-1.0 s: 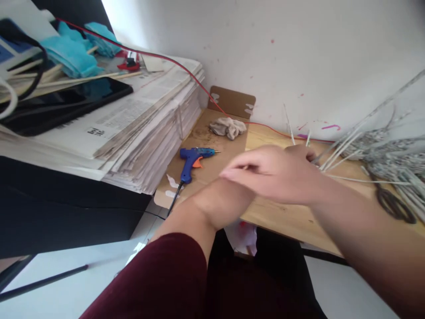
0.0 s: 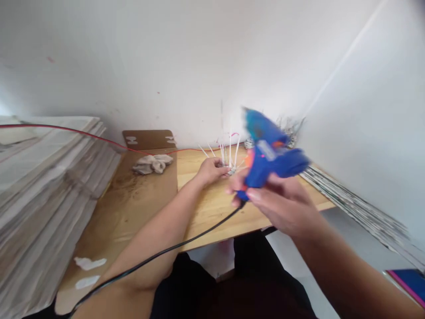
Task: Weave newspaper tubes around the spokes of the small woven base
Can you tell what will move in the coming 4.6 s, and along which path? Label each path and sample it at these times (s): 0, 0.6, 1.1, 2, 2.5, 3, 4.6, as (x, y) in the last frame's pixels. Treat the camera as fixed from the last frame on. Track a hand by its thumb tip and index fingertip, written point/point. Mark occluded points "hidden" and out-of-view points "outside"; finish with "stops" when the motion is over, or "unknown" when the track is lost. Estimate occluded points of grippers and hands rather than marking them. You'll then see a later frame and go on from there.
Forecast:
blue hot glue gun: (270, 154) (261, 174) (260, 172) (258, 174) stops
left hand: (234, 170)/(228, 168) (235, 166)/(227, 164) (231, 165)/(226, 159) (235, 166)/(227, 162) stops
right hand: (247, 191)/(245, 172) (262, 175)/(257, 183) (260, 172)/(258, 180) (258, 175)/(255, 182) (257, 176)/(254, 183) (257, 177)/(254, 185) (257, 178)/(253, 181)

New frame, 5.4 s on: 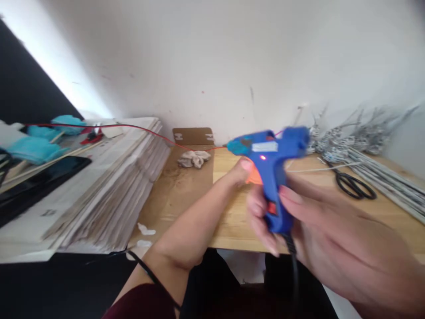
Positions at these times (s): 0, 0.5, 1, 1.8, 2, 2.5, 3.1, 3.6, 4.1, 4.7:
blue hot glue gun: (270, 161) (153, 189) (160, 204) (171, 199) stops
right hand: (271, 188)/(255, 187) (127, 224)/(152, 200) (133, 206)/(155, 209) (279, 174)/(279, 175) (284, 173)/(283, 173) (279, 172)/(281, 171) (279, 172)/(282, 174) (278, 173)/(283, 175) (276, 170)/(282, 175) (281, 172)/(280, 162)

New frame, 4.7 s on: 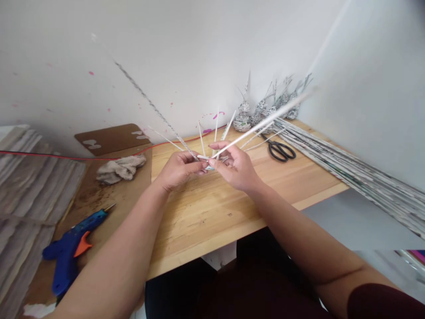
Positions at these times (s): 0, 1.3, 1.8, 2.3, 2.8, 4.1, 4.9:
left hand: (210, 166)/(208, 164) (212, 169)/(210, 167) (211, 170)/(209, 168) (208, 162)/(204, 162) (210, 163)/(206, 160) (205, 162)/(203, 158) (203, 158)/(200, 158)
right hand: (211, 160)/(211, 149) (218, 154)/(220, 160) (215, 163)/(212, 164) (215, 157)/(216, 157) (218, 152)/(215, 155) (213, 155)/(219, 165) (213, 158)/(219, 162)

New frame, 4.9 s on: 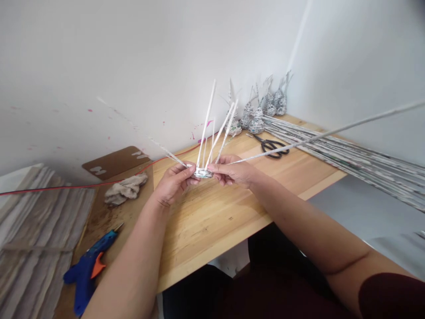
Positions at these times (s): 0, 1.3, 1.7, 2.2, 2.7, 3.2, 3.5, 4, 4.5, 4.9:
small woven newspaper base with spokes: (203, 174) (196, 171) (194, 172) (184, 172) (191, 174) (193, 171) (195, 173) (198, 175) (199, 177) (199, 179)
left hand: (196, 169)/(195, 169) (189, 168)/(187, 171) (188, 170)/(187, 170) (181, 166)/(181, 167) (185, 166)/(186, 166) (187, 165)/(187, 165) (188, 166)/(188, 166) (192, 169)/(193, 168) (194, 170)/(197, 171) (195, 172)/(199, 174)
right hand: (206, 167)/(212, 170) (217, 152)/(212, 158) (208, 150)/(210, 153) (194, 146)/(198, 147) (196, 150)/(200, 157) (205, 151)/(207, 151) (205, 150)/(205, 152) (200, 155)/(204, 156) (197, 166)/(194, 159) (196, 171)/(193, 166)

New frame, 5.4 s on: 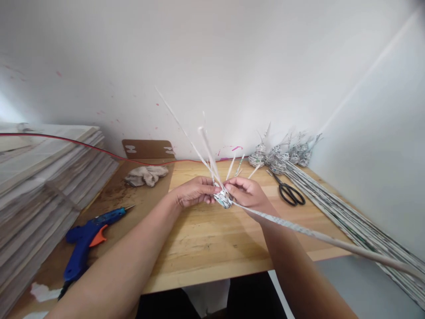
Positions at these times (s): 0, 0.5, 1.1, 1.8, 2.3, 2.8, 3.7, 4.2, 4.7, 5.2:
small woven newspaper base with spokes: (223, 198) (224, 199) (226, 200) (224, 199) (218, 180) (211, 177) (216, 182) (219, 182) (221, 181) (219, 194)
left hand: (223, 191)/(222, 193) (223, 193)/(223, 191) (223, 196)/(224, 194) (225, 185)/(225, 193) (212, 168)/(212, 174) (209, 161)/(210, 168) (214, 165)/(209, 177) (215, 176)/(212, 172) (212, 173)/(210, 188) (219, 190)/(218, 175)
right hand: (224, 187)/(223, 189) (226, 189)/(224, 194) (226, 191)/(225, 190) (226, 193)/(226, 194) (228, 188)/(228, 173) (231, 170)/(229, 171) (228, 181)/(227, 193) (226, 189)/(229, 187) (226, 187)/(232, 187) (222, 199)/(224, 194)

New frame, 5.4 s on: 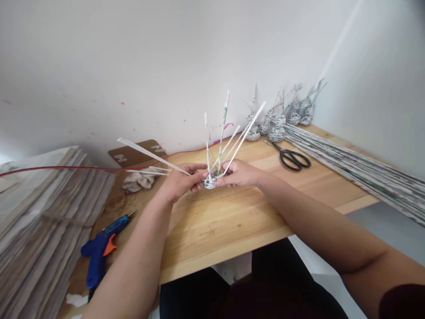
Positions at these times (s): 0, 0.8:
left hand: (211, 175)/(211, 169) (213, 181)/(206, 180)

